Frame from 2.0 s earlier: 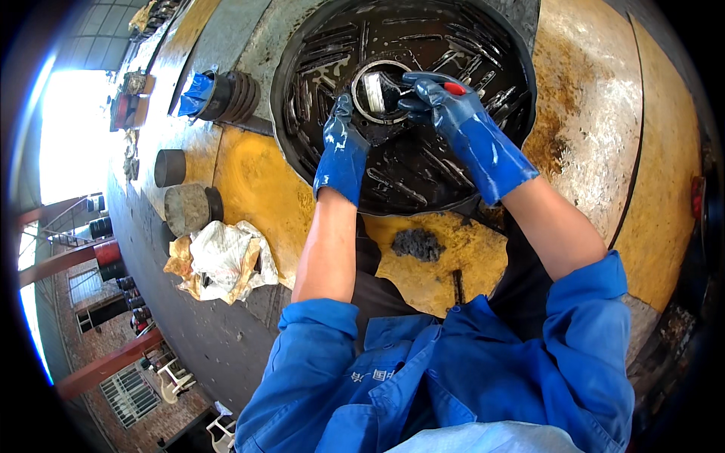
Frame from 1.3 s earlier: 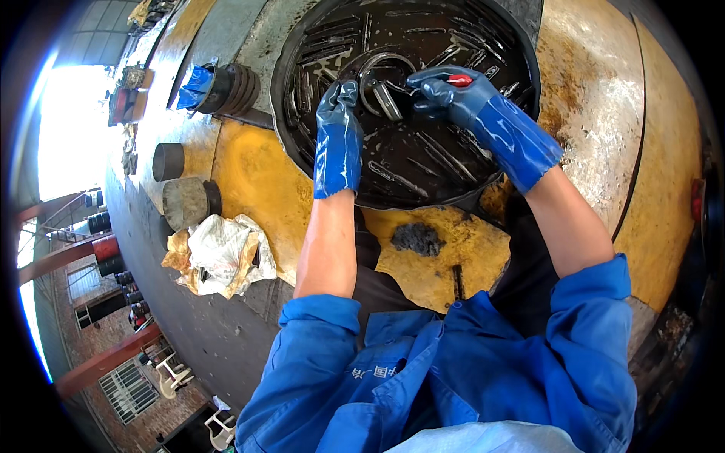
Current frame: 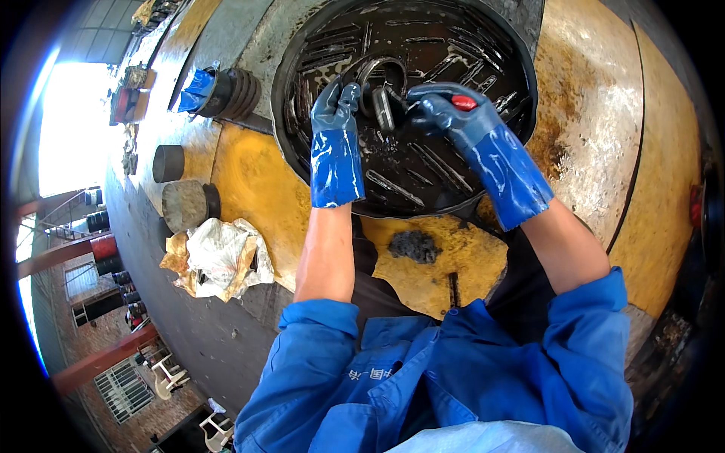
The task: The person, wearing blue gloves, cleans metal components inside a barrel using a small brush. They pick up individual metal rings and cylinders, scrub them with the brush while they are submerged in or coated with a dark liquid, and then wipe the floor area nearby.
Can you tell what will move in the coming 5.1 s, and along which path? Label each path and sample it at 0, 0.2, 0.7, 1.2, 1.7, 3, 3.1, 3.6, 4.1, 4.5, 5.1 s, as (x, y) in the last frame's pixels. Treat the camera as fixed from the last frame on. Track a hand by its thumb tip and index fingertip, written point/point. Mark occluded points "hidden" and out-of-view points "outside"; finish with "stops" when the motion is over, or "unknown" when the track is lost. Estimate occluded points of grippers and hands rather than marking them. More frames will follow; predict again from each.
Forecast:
red-handled brush: (410, 106) (420, 109) (429, 109) (409, 104) (420, 96) (452, 95) (451, 92) (452, 86) (465, 90) (461, 84) (418, 193)
metal ring housing with square flange: (379, 84) (382, 86) (393, 86) (398, 80) (387, 75) (339, 76) (335, 77) (333, 84) (346, 98) (220, 23) (228, 48)
left hand: (352, 90)/(347, 77) (354, 89)/(350, 79) (353, 89)/(352, 83) (349, 77)/(348, 69) (344, 84)/(341, 75) (323, 85)/(329, 79) (322, 84)/(329, 77) (328, 90)/(339, 82) (333, 99)/(346, 88) (252, 30)/(274, 21) (408, 159)/(434, 154)
right hand: (424, 103)/(416, 97) (429, 104)/(421, 98) (433, 103)/(426, 98) (417, 105)/(412, 98) (434, 100)/(427, 93) (464, 100)/(457, 86) (467, 97)/(459, 83) (474, 90)/(468, 77) (487, 82)/(480, 71) (487, 78)/(481, 67) (428, 201)/(412, 192)

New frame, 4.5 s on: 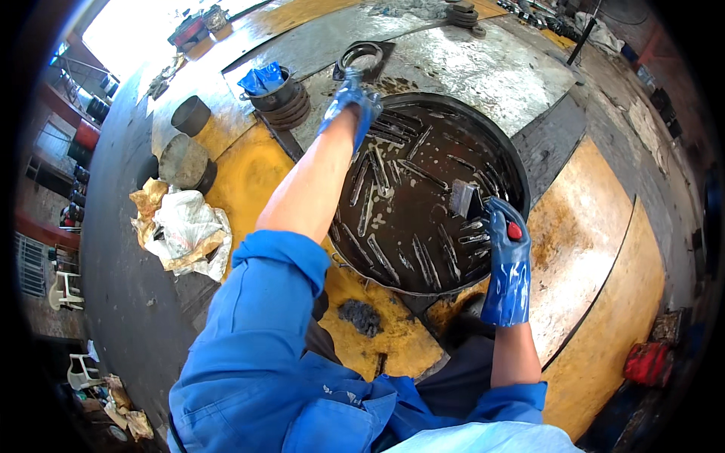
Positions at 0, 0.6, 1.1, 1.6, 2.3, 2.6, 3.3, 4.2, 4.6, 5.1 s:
red-handled brush: (481, 210) (417, 269) (377, 232) (382, 237) (364, 235) (382, 245) (377, 241) (385, 248) (381, 237) (367, 233)
metal ring housing with square flange: (362, 59) (378, 95) hidden hidden hidden hidden hidden hidden hidden hidden
left hand: (367, 77)/(383, 81) (423, 242)/(440, 248) (387, 219)/(392, 220) (389, 222)/(393, 226) (379, 227)/(384, 231) (393, 234)/(395, 240) (390, 242)/(389, 246) (396, 247)/(397, 254) (390, 229)/(390, 236) (378, 227)/(379, 231)
right hand: (501, 214)/(501, 204) (423, 277)/(419, 264) (449, 282)/(455, 260) (442, 263)/(450, 244) (567, 282)/(573, 268) (618, 329)/(619, 320) (499, 419)/(499, 417) (511, 422)/(511, 422) (545, 379)/(547, 376) (499, 422)/(499, 421)

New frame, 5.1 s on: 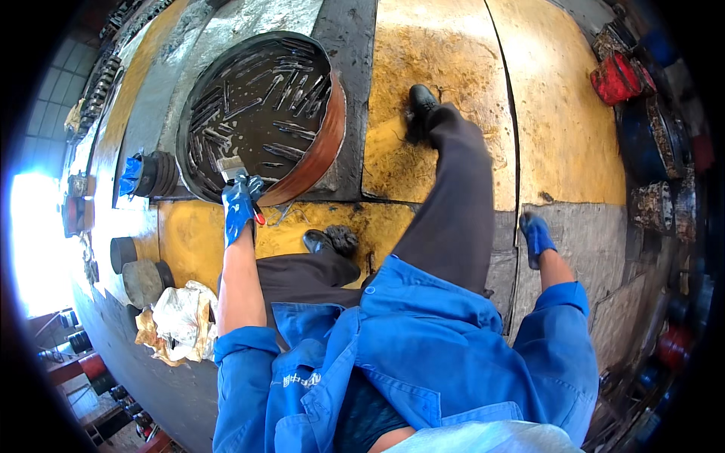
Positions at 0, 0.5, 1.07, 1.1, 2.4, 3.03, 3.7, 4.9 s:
red-handled brush: (240, 185) (240, 182) (241, 181) (240, 183) (240, 185) (242, 181) (246, 178) (212, 223)
dark oily rag wad: (415, 127) (415, 127) (415, 127) (415, 127) (415, 127) (415, 127) (415, 127) (425, 72)
left hand: (241, 172)/(247, 175) (241, 169)/(248, 173) (243, 168)/(250, 171) (243, 168)/(250, 170) (240, 174)/(250, 174) (246, 170)/(252, 170) (246, 170)/(256, 172) (226, 207)/(236, 216)
right hand: (520, 217)/(521, 217) (503, 248)/(504, 249) (500, 237)/(493, 236) (501, 236)/(493, 235) (479, 233)/(481, 234) (496, 240)/(496, 241) (500, 244)/(502, 244) (430, 89)/(435, 79)

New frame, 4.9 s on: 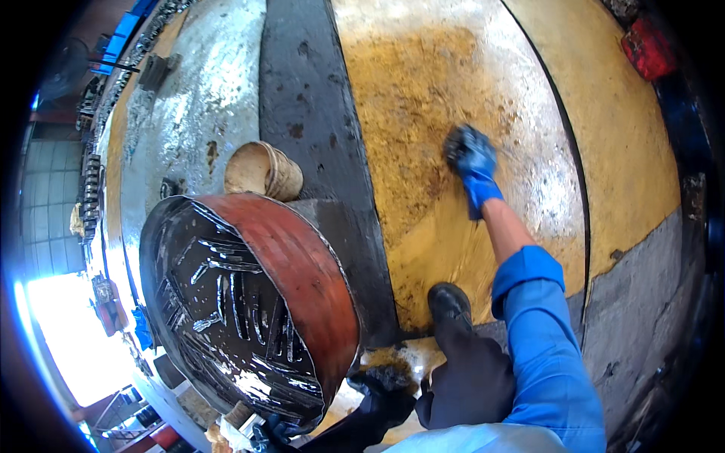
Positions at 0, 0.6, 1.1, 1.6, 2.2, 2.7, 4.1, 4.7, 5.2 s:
red-handled brush: (248, 428) (250, 422) (249, 422) (247, 418) (247, 414) (248, 412) (253, 428) (258, 425) (259, 410)
dark oily rag wad: (458, 147) (517, 147) (395, 207) (540, 255) (480, 256) (507, 271) (508, 120) (394, 196) (521, 265)
right hand: (462, 150)/(466, 132) (525, 146)/(525, 142) (404, 201)/(393, 187) (537, 263)/(541, 245) (495, 257)/(490, 240) (500, 274)/(511, 254) (503, 127)/(515, 117) (399, 192)/(398, 186) (525, 264)/(528, 255)

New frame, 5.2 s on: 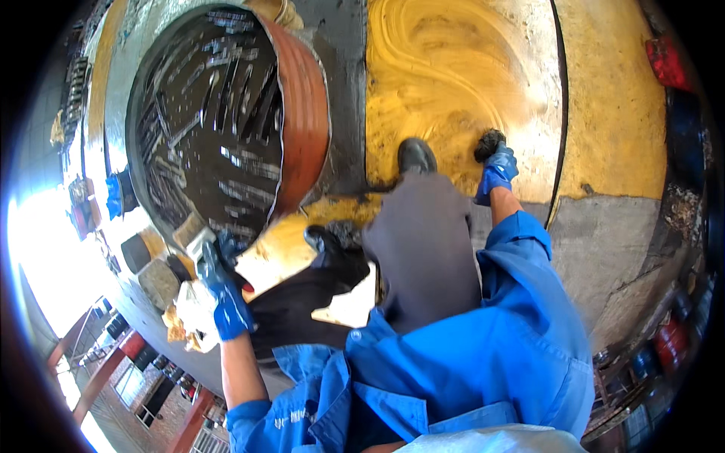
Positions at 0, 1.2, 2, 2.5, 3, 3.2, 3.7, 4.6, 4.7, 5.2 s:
red-handled brush: (211, 251) (210, 218) (226, 199) (206, 138) (216, 108) (196, 131) (207, 129) (218, 122) (206, 131) (217, 125)
dark oily rag wad: (489, 145) (360, 82) stops
left hand: (207, 239)/(221, 234) (214, 207)/(220, 205) (205, 184)/(229, 166) (217, 148)/(201, 141) (250, 161)/(247, 163) (243, 163)/(241, 166) (256, 163)/(244, 165) (204, 111)/(212, 119) (197, 117)/(205, 122) (168, 161)/(164, 138)
right hand: (494, 152)/(498, 145) (226, 122)/(203, 110) (242, 212)/(222, 197) (206, 139)/(199, 120) (205, 115)/(203, 100) (189, 136)/(191, 123) (203, 138)/(205, 121) (214, 133)/(210, 122) (205, 141)/(201, 129) (209, 138)/(218, 125)

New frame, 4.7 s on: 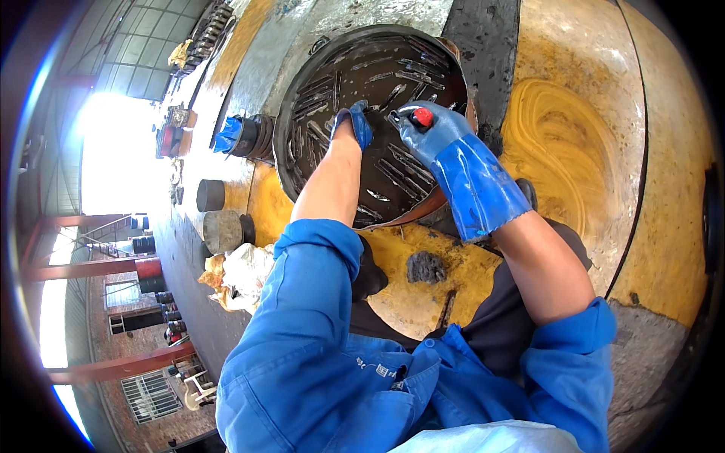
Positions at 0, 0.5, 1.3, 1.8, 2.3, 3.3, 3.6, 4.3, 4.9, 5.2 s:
red-handled brush: (406, 118) (407, 120) (362, 142) (375, 146) (380, 136) (385, 137) (386, 147) (391, 139) (393, 125) (387, 124)
oily metal ring housing: hidden (352, 126) (354, 147) (356, 145) (359, 145) (367, 148) (367, 142) (368, 134) (366, 132) (361, 135)
left hand: (364, 110)/(366, 117) (334, 125)/(338, 108) (351, 163)/(350, 156) (343, 160)/(343, 146) (350, 160)/(350, 146) (347, 145)/(359, 152) (345, 144)/(363, 158) (362, 131)/(369, 148) (371, 136)/(365, 147) (352, 135)/(353, 141)
right hand: (403, 124)/(401, 115) (398, 125)/(404, 121) (367, 147)/(359, 136) (377, 129)/(380, 138) (377, 135)/(390, 139) (381, 130)/(388, 138) (382, 140)/(392, 146) (387, 131)/(396, 136) (394, 114)/(396, 123) (391, 110)/(389, 121)

